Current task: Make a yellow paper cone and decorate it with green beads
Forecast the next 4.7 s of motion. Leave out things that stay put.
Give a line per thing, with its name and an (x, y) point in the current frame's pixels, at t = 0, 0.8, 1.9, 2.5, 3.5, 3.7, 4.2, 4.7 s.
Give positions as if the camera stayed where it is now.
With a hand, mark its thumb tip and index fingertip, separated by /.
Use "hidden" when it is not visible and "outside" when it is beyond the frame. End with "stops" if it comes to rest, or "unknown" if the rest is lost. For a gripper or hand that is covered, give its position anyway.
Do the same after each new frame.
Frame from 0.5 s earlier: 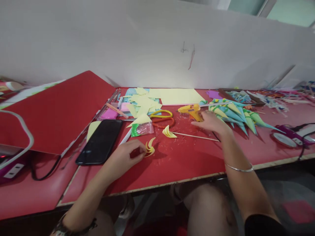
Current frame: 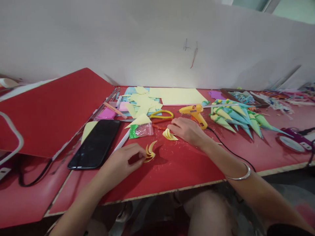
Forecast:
curled yellow paper petal piece: (151, 151) (151, 155) (155, 157) (153, 155) (157, 158) (156, 158) (152, 152) (154, 153)
curled yellow paper petal piece: (169, 135) (168, 142) (160, 152) (158, 150) (161, 152) (161, 152) (160, 148) (158, 148)
left hand: (142, 158)/(145, 160) (147, 158)/(146, 160) (150, 159)/(151, 163) (147, 157)/(150, 160) (148, 159)/(150, 165) (148, 159)/(149, 164) (147, 159)/(148, 163) (146, 157)/(151, 160)
right hand: (173, 128)/(170, 129) (170, 142)/(177, 147) (164, 156)/(172, 161) (163, 153)/(165, 155) (166, 158)/(171, 163) (166, 160)/(171, 164) (166, 159)/(171, 161) (164, 151)/(162, 150)

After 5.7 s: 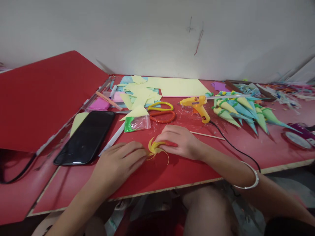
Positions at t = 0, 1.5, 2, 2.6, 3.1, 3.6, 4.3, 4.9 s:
curled yellow paper petal piece: (152, 150) (150, 160) (150, 162) (150, 163) (150, 164) (152, 155) (153, 159) (153, 158)
curled yellow paper petal piece: (157, 146) (156, 153) (156, 155) (156, 155) (156, 154) (157, 148) stops
left hand: (144, 154)/(145, 156) (145, 156)/(146, 162) (145, 156)/(147, 162) (148, 156)/(148, 163) (149, 158)/(150, 165) (147, 155)/(147, 158) (148, 157)/(150, 162) (149, 154)/(149, 159)
right hand: (159, 148)/(155, 145) (157, 153)/(158, 155) (157, 154)/(158, 156) (160, 157)/(163, 161) (159, 155)/(162, 159) (157, 158)/(156, 152) (157, 155)/(161, 156) (159, 154)/(159, 154)

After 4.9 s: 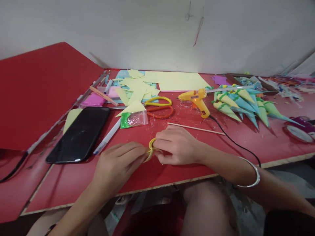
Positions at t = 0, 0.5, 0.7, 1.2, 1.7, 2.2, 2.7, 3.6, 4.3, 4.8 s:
curled yellow paper petal piece: (149, 155) (149, 155) (150, 156) (150, 154) (150, 155) (150, 146) (147, 147) (147, 140) (124, 155) (134, 163)
curled yellow paper petal piece: (152, 144) (151, 142) (151, 142) (151, 142) (151, 143) (155, 140) (154, 142) (157, 138) (133, 153) (140, 160)
left hand: (144, 151)/(146, 156) (146, 150)/(144, 160) (148, 151)/(144, 162) (149, 152)/(145, 159) (149, 153)/(143, 157) (145, 152)/(145, 152) (140, 150)/(145, 148) (148, 154)/(144, 126) (138, 158)/(141, 146) (147, 172)/(152, 144)
right hand: (156, 151)/(156, 151) (154, 150)/(158, 150) (154, 151)/(158, 151) (154, 152)/(158, 151) (155, 149)/(158, 152) (157, 154)/(158, 146) (159, 157)/(144, 137) (151, 153)/(151, 136) (108, 171)/(121, 145) (126, 177)/(122, 153)

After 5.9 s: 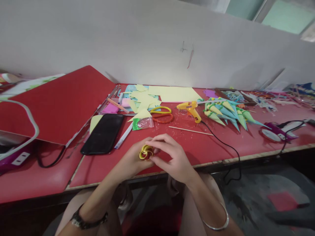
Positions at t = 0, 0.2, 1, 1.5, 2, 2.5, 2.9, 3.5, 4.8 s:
curled yellow paper petal piece: (144, 153) (144, 154) (145, 151) (146, 145) (147, 152) (148, 151) (146, 150) (147, 153) (154, 142)
curled yellow paper petal piece: (149, 151) (149, 151) (150, 148) (154, 141) (151, 147) (153, 148) (154, 147) (152, 150) (161, 140)
left hand: (158, 157)/(155, 154) (158, 159)/(158, 152) (158, 160)/(159, 137) (151, 150)/(156, 133) (160, 159)/(157, 144) (160, 158)/(158, 144) (160, 157)/(157, 143) (157, 153)/(157, 148) (154, 148)/(152, 149)
right hand: (153, 157)/(143, 146) (156, 154)/(146, 149) (154, 152)/(152, 151) (159, 146)/(157, 148) (158, 150)/(152, 149) (160, 147)/(154, 144) (160, 154)/(154, 144) (155, 155)/(151, 152) (162, 148)/(157, 149)

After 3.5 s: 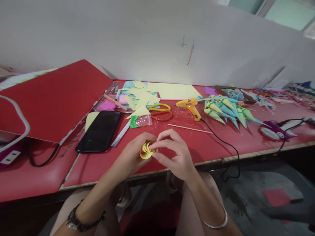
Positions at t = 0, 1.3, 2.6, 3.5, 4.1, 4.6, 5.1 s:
curled yellow paper petal piece: (145, 151) (151, 140) (152, 139) (152, 143) stops
curled yellow paper petal piece: (150, 148) (159, 139) stops
left hand: (155, 152)/(155, 147) (152, 146)/(149, 147) stops
right hand: (153, 154)/(149, 150) (160, 146)/(155, 147) stops

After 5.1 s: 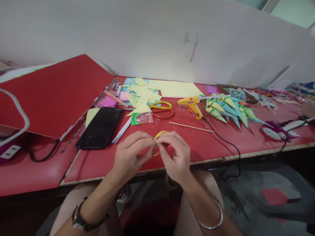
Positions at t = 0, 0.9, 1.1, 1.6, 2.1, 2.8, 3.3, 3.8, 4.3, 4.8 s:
curled yellow paper petal piece: (155, 140) (154, 140) (153, 143) (151, 141) (150, 137) (150, 135) (148, 137) (148, 139) (156, 141) (161, 142)
curled yellow paper petal piece: (160, 135) (160, 135) (157, 139) (159, 146) (157, 140) (157, 137) (158, 140) (157, 142) (163, 141) (165, 139)
left hand: (152, 143)/(155, 148) (152, 143)/(155, 147) (150, 140)/(152, 144) (154, 141)/(153, 140) (149, 136)/(148, 139) (148, 135)/(147, 135) (145, 135)/(143, 136) (146, 136)/(144, 137) (153, 142)/(152, 143) (155, 146)/(159, 147)
right hand: (160, 143)/(154, 145) (160, 144)/(154, 146) (160, 143)/(155, 143) (161, 139)/(159, 142) (161, 140)/(154, 136) (161, 140)/(158, 132) (159, 142)/(156, 136) (157, 144)/(155, 136) (151, 149)/(152, 133) (156, 144)/(157, 137)

